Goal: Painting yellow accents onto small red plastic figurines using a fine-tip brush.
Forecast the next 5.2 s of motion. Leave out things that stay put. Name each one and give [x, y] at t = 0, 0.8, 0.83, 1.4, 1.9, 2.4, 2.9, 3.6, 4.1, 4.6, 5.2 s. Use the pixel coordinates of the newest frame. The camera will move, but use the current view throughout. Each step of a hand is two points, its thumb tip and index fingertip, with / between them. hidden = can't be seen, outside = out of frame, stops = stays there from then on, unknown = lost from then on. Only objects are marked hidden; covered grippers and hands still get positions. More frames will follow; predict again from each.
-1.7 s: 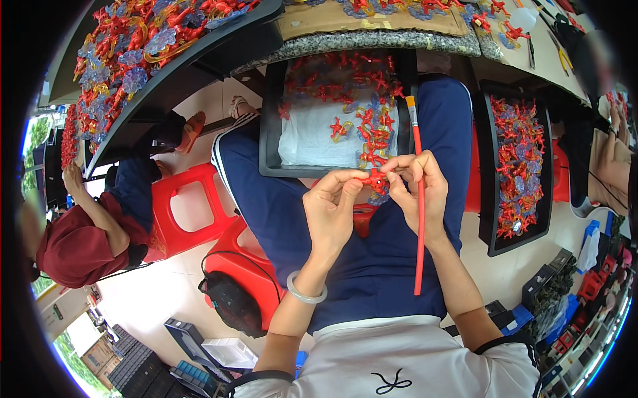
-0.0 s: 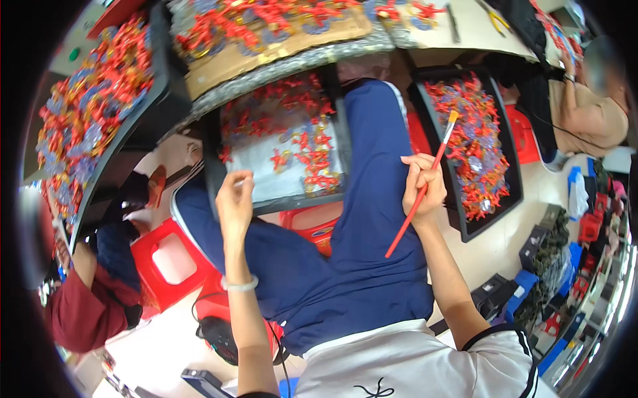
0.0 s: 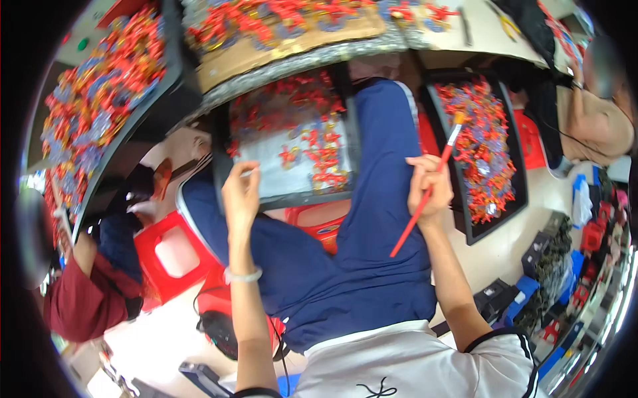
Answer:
red-handled paintbrush: [429, 186] [418, 187] [416, 189] [363, 212] [379, 209] [384, 202] [387, 209] [405, 207] [408, 262] [376, 221] [372, 225]
red figurine with amber and blue base: [289, 155] [286, 148] [284, 150] [301, 198] [313, 216] [318, 213] [329, 224] [308, 211] [311, 217] [319, 211] [317, 221]
left hand: [260, 169]/[259, 165] [297, 162]/[288, 144] [295, 162]/[285, 143] [318, 213]/[283, 175] [313, 213]/[316, 195] [322, 212]/[319, 190] [335, 228]/[316, 197] [317, 217]/[291, 195] [320, 221]/[293, 204] [333, 225]/[307, 196] [307, 212]/[321, 206]
right hand: [429, 162]/[434, 180] [403, 165]/[412, 183] [402, 167]/[411, 185] [316, 205]/[342, 199] [332, 194]/[359, 193] [336, 191]/[365, 188] [328, 201]/[358, 194] [414, 216]/[378, 197] [347, 272]/[356, 243] [335, 212]/[357, 209] [337, 215]/[357, 220]

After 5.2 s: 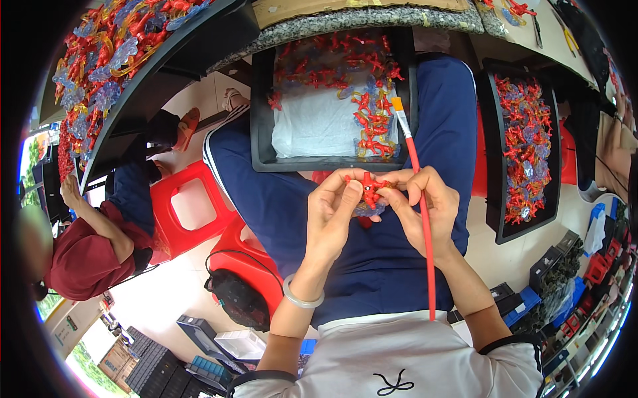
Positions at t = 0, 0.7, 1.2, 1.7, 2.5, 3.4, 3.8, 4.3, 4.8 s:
red-handled paintbrush: [424, 206] [429, 199] [424, 200] [423, 199] [419, 189] [436, 190] [434, 181] [415, 172] [534, 209]
red figurine with amber and blue base: [370, 193] [375, 199] [366, 196] [363, 194] [365, 194] [370, 185] [384, 179] [390, 185] [511, 161]
left hand: [355, 181]/[369, 177] [343, 179]/[367, 177] [340, 178]/[362, 180] [339, 177]/[359, 179] [338, 175]/[352, 185] [374, 197]/[364, 159] [380, 200]/[373, 158] [388, 202]/[363, 164] [363, 174]/[352, 144]
right hand: [387, 189]/[409, 198] [390, 181]/[416, 191] [383, 182]/[410, 191] [381, 180]/[408, 186] [371, 179]/[395, 177] [376, 166]/[410, 167] [390, 168]/[414, 164] [392, 181]/[407, 165] [520, 160]/[530, 165]

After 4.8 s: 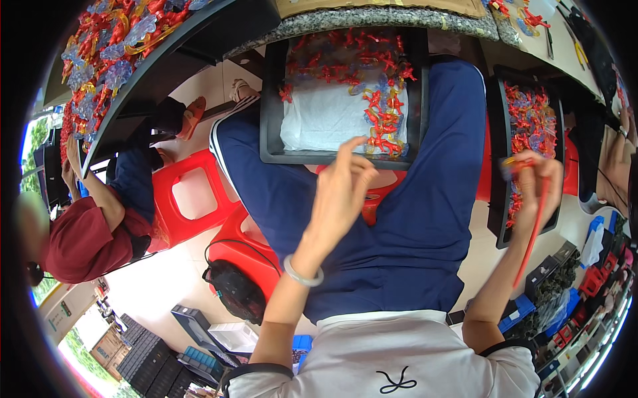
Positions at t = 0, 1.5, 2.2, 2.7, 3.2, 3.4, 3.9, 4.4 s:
red-handled paintbrush: [537, 214] [471, 228] [483, 219] [490, 221] [452, 184] [452, 180] [444, 169] [452, 189]
red figurine with amber and blue base: hidden [355, 159] [365, 161] [369, 167] [386, 189] [387, 189] [401, 182] [400, 176]
left hand: [371, 170]/[362, 140] [370, 172]/[366, 150] [372, 177]/[379, 159] [381, 185]/[381, 161] [384, 200]/[369, 158] [386, 201]/[372, 158] [384, 184]/[396, 162] [393, 192]/[394, 154]
right hand: [526, 165]/[535, 171] [405, 215]/[405, 182] [438, 205]/[434, 181] [451, 226]/[433, 202] [390, 172]/[422, 169] [391, 171]/[426, 168] [408, 171]/[432, 166] [407, 165]/[436, 169]

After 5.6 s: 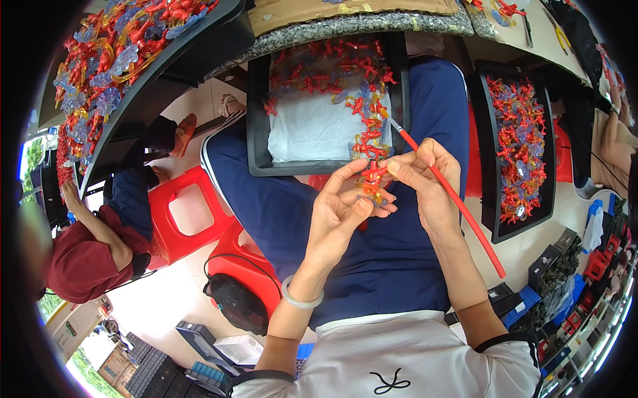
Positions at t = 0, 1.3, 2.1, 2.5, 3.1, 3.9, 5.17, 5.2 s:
red-handled paintbrush: [449, 189] [462, 150] [457, 135] [458, 128] [489, 121] [477, 148] [490, 155] [486, 156]
red figurine with amber and blue base: [270, 106] [270, 106] hidden hidden [332, 110] [372, 134] stops
left hand: [374, 197]/[365, 162] [305, 114]/[299, 103] [302, 110]/[299, 104] [299, 112]/[295, 105] [354, 121]/[332, 90] [387, 143]/[388, 128] [370, 147]/[364, 134] [369, 143]/[360, 130]
right hand: [395, 160]/[425, 165] [464, 123]/[467, 129] [462, 122]/[463, 119] [458, 123]/[459, 118] [461, 114]/[464, 111] [404, 113]/[403, 81] [404, 144]/[387, 112] [402, 147]/[386, 114]

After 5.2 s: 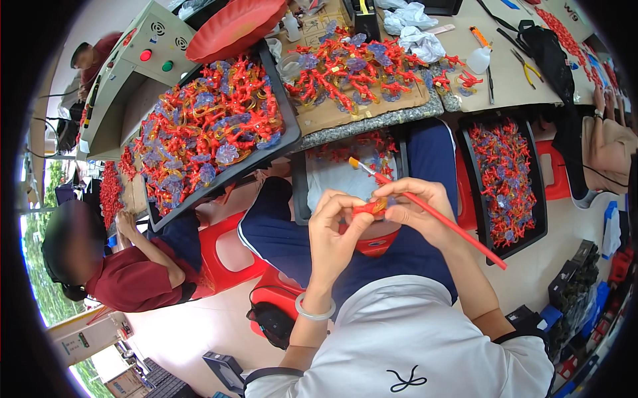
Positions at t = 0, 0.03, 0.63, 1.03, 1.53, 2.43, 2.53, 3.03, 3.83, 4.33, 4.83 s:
red-handled paintbrush: [431, 210] [428, 211] [413, 226] [407, 219] [418, 209] [447, 190] [450, 207] [468, 204] [304, 26] [323, 28] [452, 120]
red figurine with amber and blue base: [371, 208] [369, 207] [364, 209] [358, 208] [366, 222] [353, 202] [354, 200] [350, 198] [288, 219] [300, 214] [302, 201]
left hand: [369, 212]/[366, 205] [368, 211]/[363, 204] [375, 217]/[372, 207] [367, 213]/[369, 201] [370, 221]/[367, 217] [374, 218]/[342, 178] [374, 220]/[340, 180] [370, 214]/[341, 184] [327, 225]/[294, 196] [336, 213]/[313, 174] [337, 192]/[317, 161]
right hand: [382, 212]/[376, 194] [381, 213]/[375, 196] [381, 208]/[382, 199] [378, 202]/[379, 194] [371, 199]/[369, 206] [443, 195]/[411, 174] [429, 214]/[403, 200] [404, 219]/[399, 206] [294, 52]/[302, 49] [307, 39]/[310, 46] [444, 109]/[424, 111]

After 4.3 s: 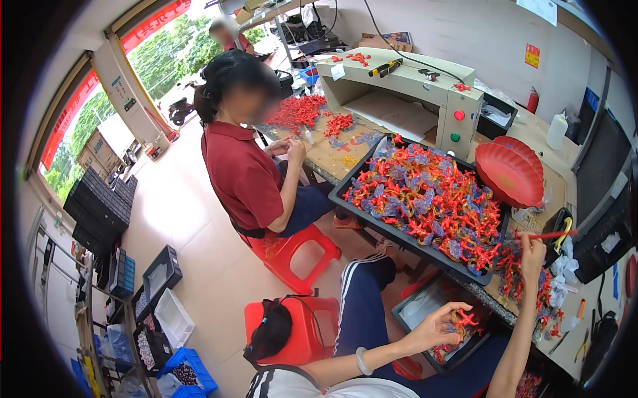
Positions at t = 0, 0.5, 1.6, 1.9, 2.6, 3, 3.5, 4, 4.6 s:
red-handled paintbrush: [538, 237] [541, 343] [527, 364] [527, 364] [530, 359] [521, 372] [495, 356] stops
red figurine with amber and blue base: [463, 321] [472, 318] [469, 327] [469, 327] [471, 330] [469, 325] [475, 331] [479, 336] [472, 330]
left hand: [461, 337]/[469, 307] [475, 328]/[479, 304] [470, 341]/[472, 311] [467, 339]/[474, 311] [472, 340]/[475, 318] [472, 334]/[472, 314] [473, 336]/[481, 320] [479, 337]/[482, 320] [468, 328]/[472, 317]
right hand: [528, 234]/[523, 237] [544, 335]/[536, 329] [501, 345]/[497, 346] [497, 341]/[495, 342] [503, 342]/[502, 341] [499, 347]/[499, 346] [484, 331]/[496, 339] [490, 333]/[500, 342] [486, 330]/[498, 340]

